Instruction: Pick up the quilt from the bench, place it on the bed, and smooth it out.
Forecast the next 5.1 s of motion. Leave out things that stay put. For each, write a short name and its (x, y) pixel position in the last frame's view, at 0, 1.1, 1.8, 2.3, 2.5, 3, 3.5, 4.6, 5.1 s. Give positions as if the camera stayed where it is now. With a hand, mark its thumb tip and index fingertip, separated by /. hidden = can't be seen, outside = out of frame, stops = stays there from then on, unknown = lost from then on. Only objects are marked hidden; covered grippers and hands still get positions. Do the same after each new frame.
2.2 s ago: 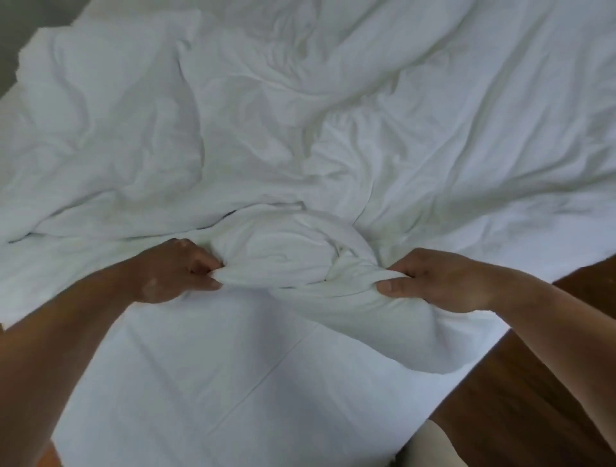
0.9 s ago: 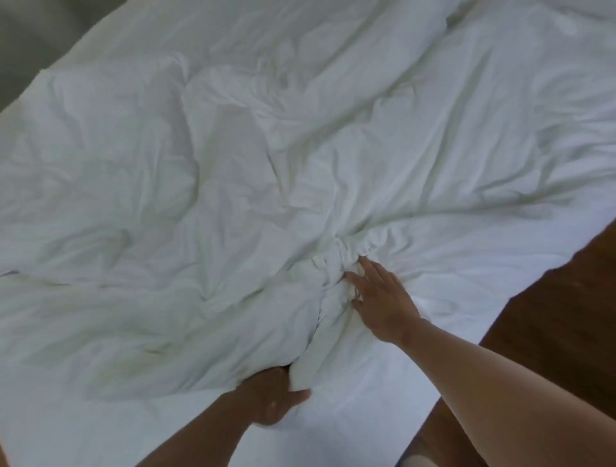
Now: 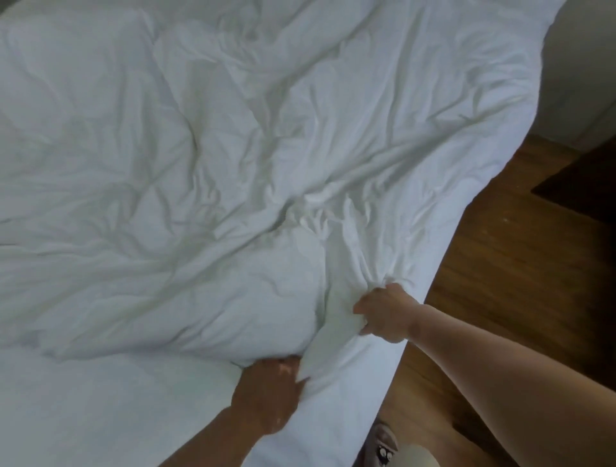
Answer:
white quilt: (269, 173) (276, 247) (214, 309) (205, 366) (179, 398) (130, 432) (127, 414) outside outside
left hand: (308, 387)/(295, 380) outside/(251, 443) outside outside outside outside outside outside outside
right hand: (360, 328)/(355, 309) outside/(305, 433) outside outside outside outside outside outside outside

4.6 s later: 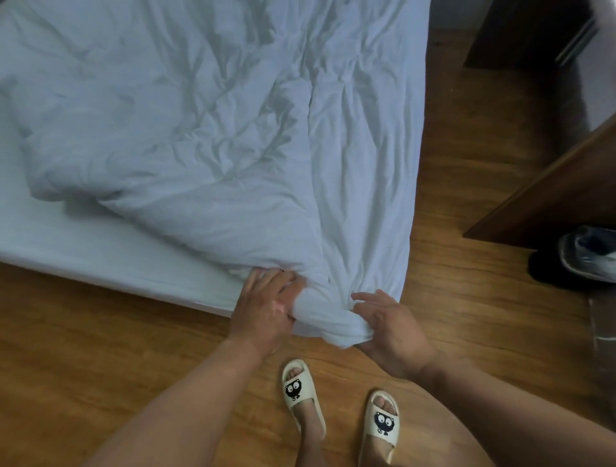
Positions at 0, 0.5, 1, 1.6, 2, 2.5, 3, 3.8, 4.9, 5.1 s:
white quilt: (241, 135) (234, 133) (201, 142) (218, 148) (224, 192) (207, 161) (171, 159) (183, 125) (96, 103) (75, 95)
left hand: (284, 313)/(297, 290) (310, 377)/(322, 318) (248, 284)/(240, 277) (258, 333)/(271, 290) (317, 438)/(315, 435) (177, 249)/(178, 250) (133, 326)/(124, 315) (128, 176)/(132, 190) (26, 148)/(37, 154) (18, 139)/(18, 125)
right hand: (343, 336)/(350, 326) (335, 366)/(351, 346) (253, 367)/(305, 310) (331, 273)/(332, 255) (307, 312)/(309, 299) (322, 330)/(315, 317) (183, 325)/(177, 325) (197, 216)/(202, 206) (64, 194)/(60, 194) outside

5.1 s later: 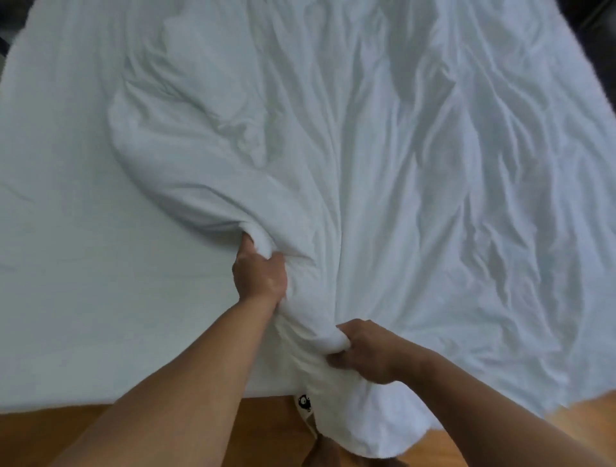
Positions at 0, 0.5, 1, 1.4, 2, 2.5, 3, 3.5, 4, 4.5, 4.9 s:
white quilt: (375, 183) (419, 191) (423, 206) (369, 213) (330, 203) (371, 201) (304, 208) (212, 225) (195, 246) (95, 267) (20, 275)
left hand: (278, 253)/(251, 232) (371, 285)/(390, 238) (295, 334)/(281, 328) (238, 400)/(235, 389) (242, 224)/(242, 162) (290, 190)/(301, 184) (140, 236)/(143, 240) (79, 252)/(77, 253) (100, 308)/(125, 284) outside/(3, 338) outside/(5, 244)
right hand: (328, 358)/(327, 354) (408, 293)/(431, 256) (335, 356)/(338, 351) (209, 330)/(241, 293) (366, 299)/(360, 296) (283, 309)/(284, 302) (176, 348)/(194, 356) (87, 353)/(127, 338) (63, 374)/(93, 363) outside outside

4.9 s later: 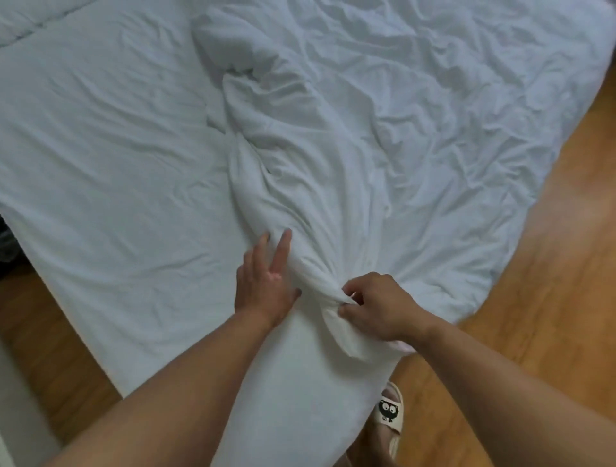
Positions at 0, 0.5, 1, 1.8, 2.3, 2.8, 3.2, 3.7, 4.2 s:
white quilt: (404, 144) (416, 118) (412, 121) (332, 188) (333, 231) (348, 207) (322, 210) (277, 212) (277, 183)
left hand: (302, 288)/(286, 232) (367, 227)/(352, 213) (360, 210)/(371, 190) (228, 316)/(205, 291) (255, 324)/(260, 312) (243, 442)/(278, 396) (221, 283)/(255, 252) (172, 325)/(175, 317) (144, 257)/(168, 243)
right hand: (342, 308)/(351, 313) (415, 255)/(410, 244) (397, 260)/(408, 214) (316, 384)/(307, 374) (282, 422)/(269, 398) outside (207, 362)/(244, 322) (204, 398)/(216, 408) (129, 347)/(173, 316)

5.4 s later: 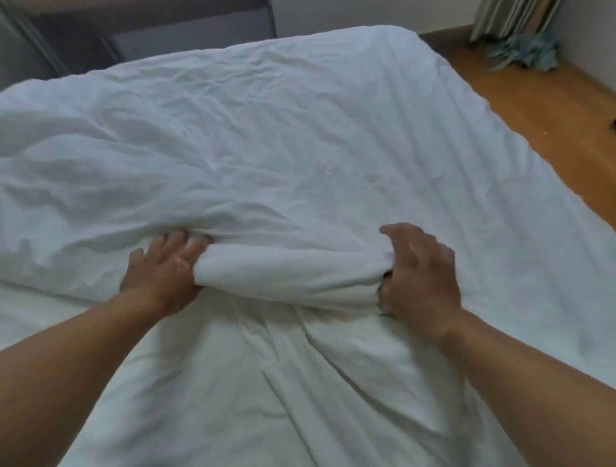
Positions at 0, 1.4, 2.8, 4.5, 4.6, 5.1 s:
white quilt: (327, 212) (342, 196) (143, 434) (41, 326) (57, 313) (219, 253)
left hand: (210, 279)/(208, 241) (334, 224)/(326, 215) outside outside outside (145, 363)/(93, 319)
right hand: (390, 277)/(385, 236) (357, 245)/(370, 221) outside outside outside (210, 309)/(219, 295)

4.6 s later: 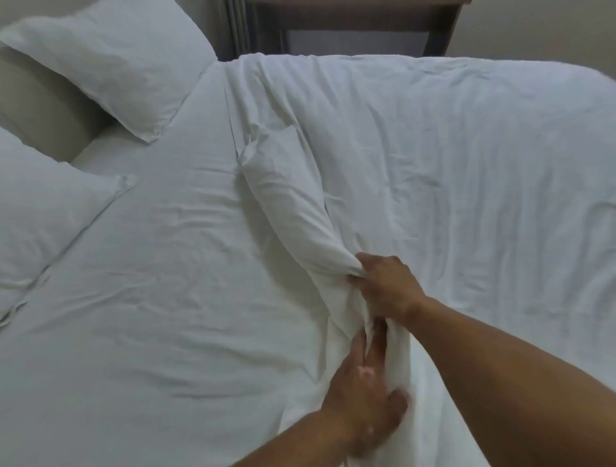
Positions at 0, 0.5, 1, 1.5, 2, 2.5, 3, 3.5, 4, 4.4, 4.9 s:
white quilt: (433, 212) (496, 212) (497, 211) (396, 226) (208, 296) (168, 371) (116, 402) (135, 426) (281, 439) (420, 435) outside
left hand: (414, 389)/(382, 312) (472, 272)/(401, 232) (437, 261)/(419, 245) (253, 330)/(236, 326) (13, 438)/(2, 410) outside outside outside outside outside outside
right hand: (350, 276)/(355, 275) (519, 248)/(518, 240) (464, 233)/(463, 237) (343, 269)/(355, 279) outside/(93, 454) outside outside outside outside outside outside

